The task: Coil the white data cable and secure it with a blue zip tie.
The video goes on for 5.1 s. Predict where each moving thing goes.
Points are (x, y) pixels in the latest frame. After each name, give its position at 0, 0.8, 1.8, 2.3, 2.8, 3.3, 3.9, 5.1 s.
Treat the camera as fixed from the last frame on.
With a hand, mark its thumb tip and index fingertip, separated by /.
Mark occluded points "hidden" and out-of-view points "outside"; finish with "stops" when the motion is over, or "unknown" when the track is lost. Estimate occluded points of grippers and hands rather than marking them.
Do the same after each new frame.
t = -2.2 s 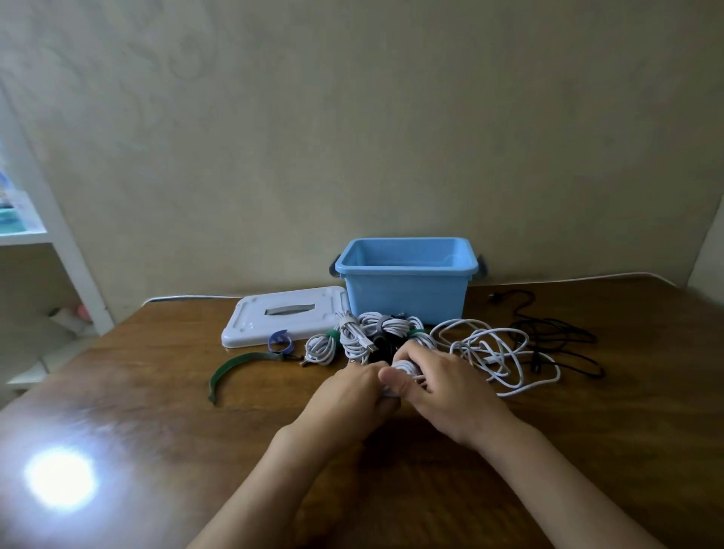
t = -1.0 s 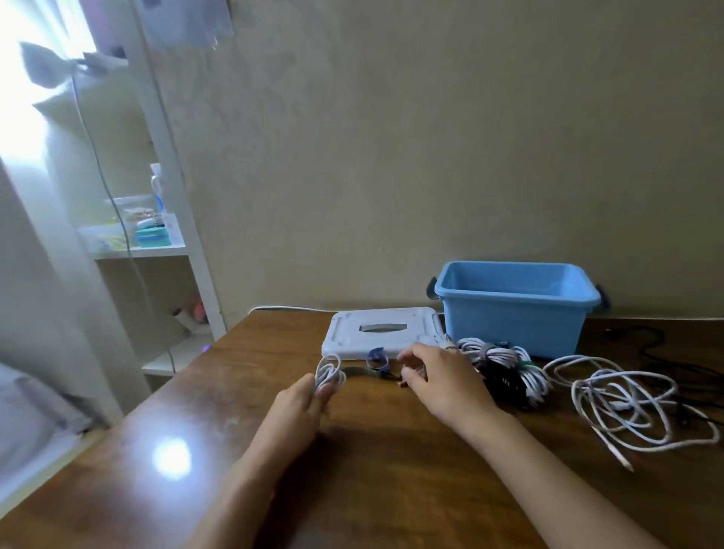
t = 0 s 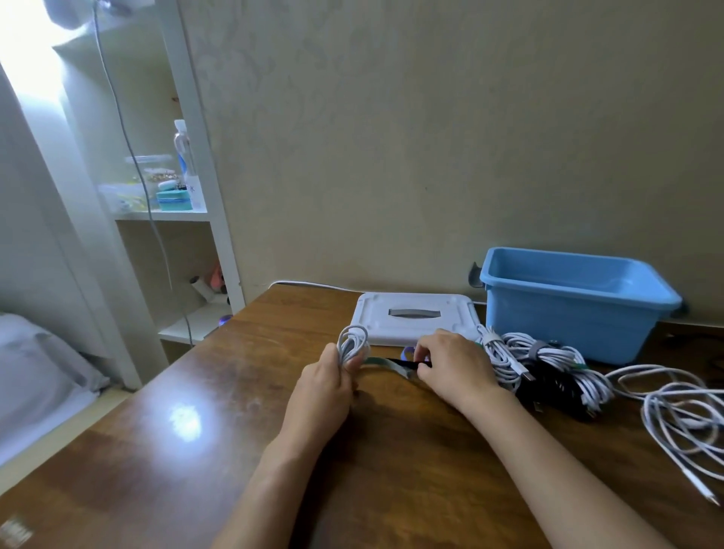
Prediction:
coiled white data cable: (351, 348) (355, 351) (381, 357) (389, 358) (384, 349) (540, 355) (578, 405) (553, 384)
blue cable tie: (407, 354) (407, 354) (407, 354) (431, 366) (451, 351) (618, 398) (593, 377) (579, 385)
green cable tie: (382, 362) (380, 361) (373, 433) (366, 443) stops
black cable tie: (409, 363) (423, 361) (473, 418) (470, 412) stops
left hand: (352, 351)/(346, 369) (360, 354)/(352, 368) (385, 367)/(380, 374) (395, 366)/(385, 370) (393, 356)/(387, 366) (558, 363)/(544, 378) (588, 409)/(584, 422) (562, 356)/(558, 405)
right hand: (422, 356)/(414, 355) (439, 364)/(434, 363) (485, 413)/(482, 412) (424, 362)/(434, 356) (458, 368)/(439, 358) (624, 401)/(617, 429) (603, 374)/(583, 389) (590, 398)/(613, 326)

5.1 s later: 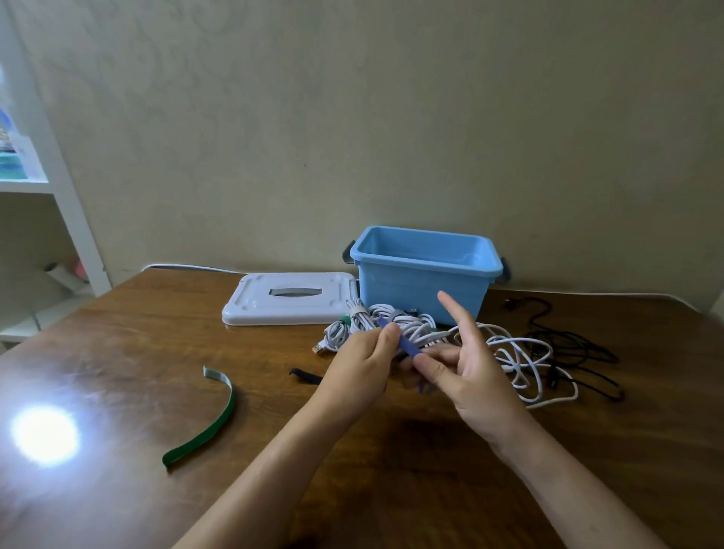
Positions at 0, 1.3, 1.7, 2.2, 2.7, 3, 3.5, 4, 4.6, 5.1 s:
coiled white data cable: (390, 345) (447, 408) (448, 403) (444, 406) (442, 408) (441, 410) (444, 416) (449, 410) (442, 408) (455, 417)
blue cable tie: (405, 343) (431, 385) (430, 383) (428, 381) (424, 388) (423, 391) (426, 396) (433, 391) (432, 403) (439, 400)
left hand: (396, 319)/(395, 363) (439, 382)/(424, 414) (440, 380)/(435, 413) (439, 382)/(431, 413) (431, 382)/(424, 413) (432, 385)/(425, 414) (436, 395)/(430, 421) (445, 397)/(419, 370) (427, 383)/(434, 384) (437, 408)/(447, 409)
right hand: (412, 354)/(437, 290) (426, 365)/(413, 357) (427, 364)/(429, 360) (432, 379)/(430, 364) (429, 382)/(428, 371) (433, 383)/(428, 376) (426, 383)/(428, 384) (428, 377)/(434, 382) (429, 368)/(431, 376) (435, 367)/(435, 378)

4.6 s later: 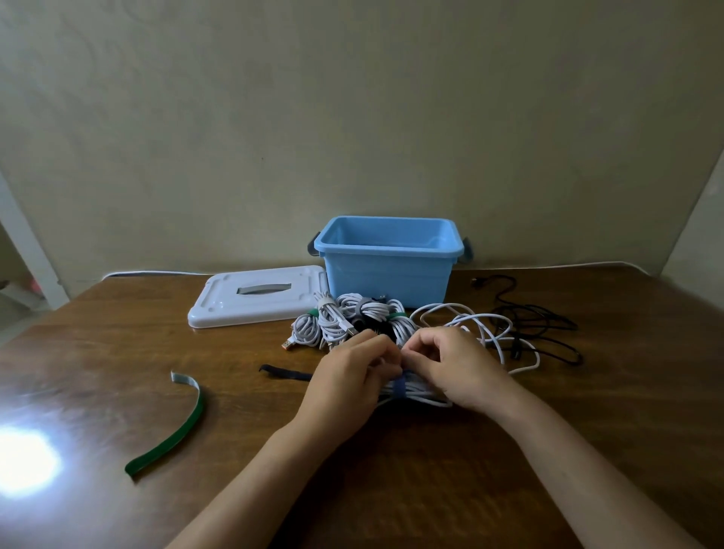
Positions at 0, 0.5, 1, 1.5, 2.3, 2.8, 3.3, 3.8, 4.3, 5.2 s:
coiled white data cable: (409, 388) (423, 395) (422, 393) (419, 390) (420, 391) (415, 375) (406, 365) (394, 365) (388, 365) (396, 363)
blue cable tie: (399, 385) (407, 381) (407, 377) (404, 381) (409, 369) (411, 368) (410, 359) (409, 367) (407, 367) (415, 370)
left hand: (393, 366)/(400, 366) (405, 389)/(413, 389) (405, 383)/(407, 378) (401, 379)/(409, 374) (411, 377)/(398, 372) (406, 353)/(403, 390) (402, 361)/(405, 350) (401, 376)/(395, 339) (402, 375)/(393, 338) (406, 371)/(399, 342)
right hand: (394, 351)/(397, 358) (401, 350)/(402, 360) (397, 361)/(395, 349) (400, 356)/(393, 340) (402, 338)/(406, 324) (404, 326)/(408, 309) (402, 327)/(402, 305) (398, 337)/(395, 322) (393, 340)/(391, 324) (395, 319)/(417, 370)

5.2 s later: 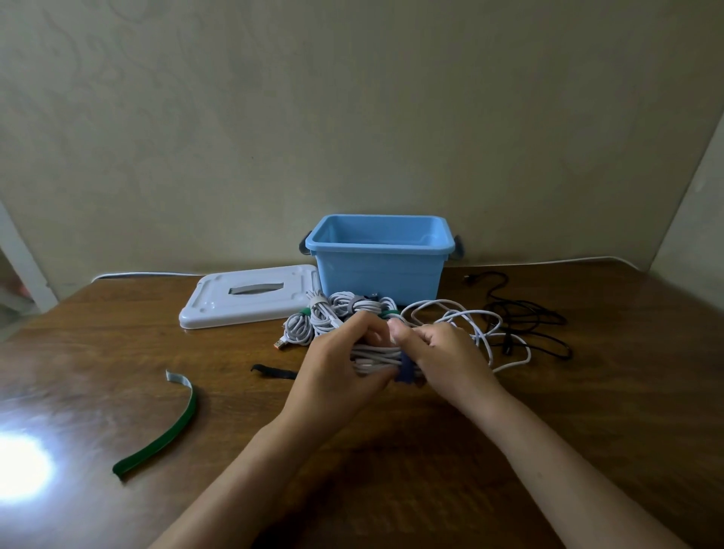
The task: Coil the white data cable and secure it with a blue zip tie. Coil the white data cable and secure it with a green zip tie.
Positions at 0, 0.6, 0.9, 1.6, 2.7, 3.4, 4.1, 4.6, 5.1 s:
coiled white data cable: (387, 360) (382, 353) (378, 355) (357, 290) (346, 300) stops
loose white data cable: (477, 331) (477, 331) (477, 331) (477, 331) (461, 350) (466, 312) (430, 454) (346, 485) (347, 440)
blue cable tie: (406, 367) (400, 356) (395, 364) (370, 297) (346, 296) stops
left hand: (397, 368)/(390, 339) (395, 368)/(387, 331) (388, 369)/(387, 332) (312, 323)/(314, 317) (344, 341)/(351, 314) (380, 332)/(384, 302) (320, 299)/(339, 292) (310, 278)/(340, 284) (296, 300)/(324, 323)
right hand: (386, 316)/(409, 367) (376, 350)/(380, 358) (387, 328)/(378, 358) (370, 282)/(371, 286) (408, 309)/(419, 283) (466, 253)/(446, 268) (479, 370)/(431, 319) (344, 339)/(335, 339) (321, 409)/(334, 404)

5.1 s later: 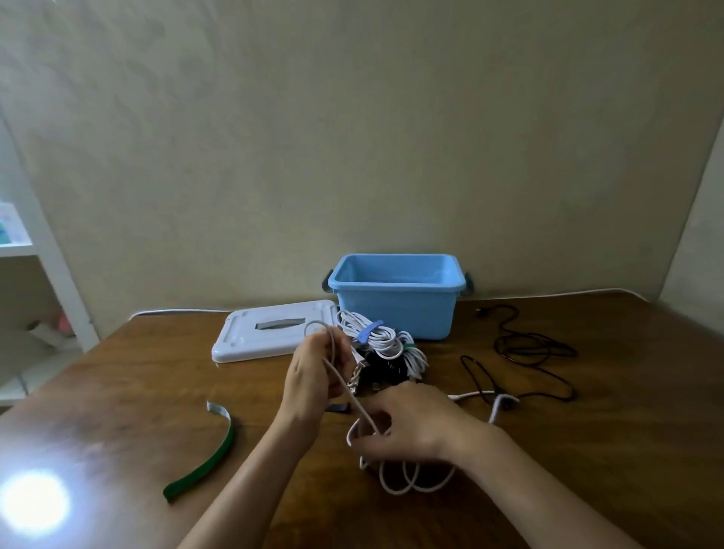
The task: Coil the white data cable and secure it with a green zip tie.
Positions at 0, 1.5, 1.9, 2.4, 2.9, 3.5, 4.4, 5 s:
loose white data cable: (390, 453) (442, 381) (483, 381) (488, 364) (468, 348) (483, 372) (482, 386) (464, 388)
left hand: (326, 336)/(351, 358) (319, 323)/(331, 351) (360, 342)/(371, 376) (364, 348)/(356, 391) (359, 343)/(349, 365) (363, 347)/(346, 374) (356, 334)/(362, 367) (334, 318)/(349, 363)
right hand: (349, 438)/(360, 433) (348, 407)/(357, 410) (383, 383)/(399, 393) (392, 365)/(429, 376) (402, 359)/(395, 355) (410, 329)/(407, 375) (373, 368)/(372, 395) (358, 412)/(356, 413)

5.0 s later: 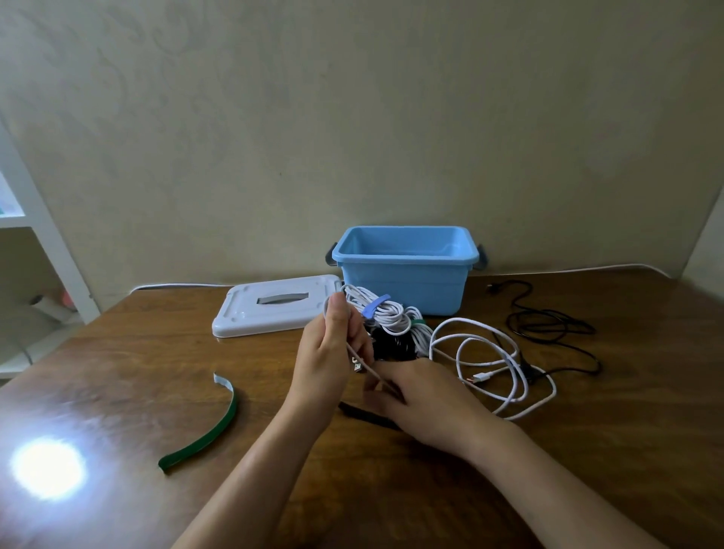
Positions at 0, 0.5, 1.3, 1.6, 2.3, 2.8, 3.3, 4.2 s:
loose white data cable: (481, 366) (533, 367) (532, 368) (519, 367) (509, 372) (381, 329) (472, 367) (380, 380)
left hand: (338, 290)/(354, 339) (336, 287)/(341, 336) (388, 333)/(384, 370) (384, 328)/(371, 363) (403, 323)/(395, 350) (338, 303)/(339, 330) (355, 316)/(375, 327) (353, 300)/(380, 326)
right hand: (364, 389)/(362, 390) (418, 335)/(418, 351) (402, 337)/(420, 350) (415, 331)/(415, 336) (384, 347)/(374, 350) (407, 321)/(406, 343) (363, 370)/(352, 367) (371, 375)/(378, 377)

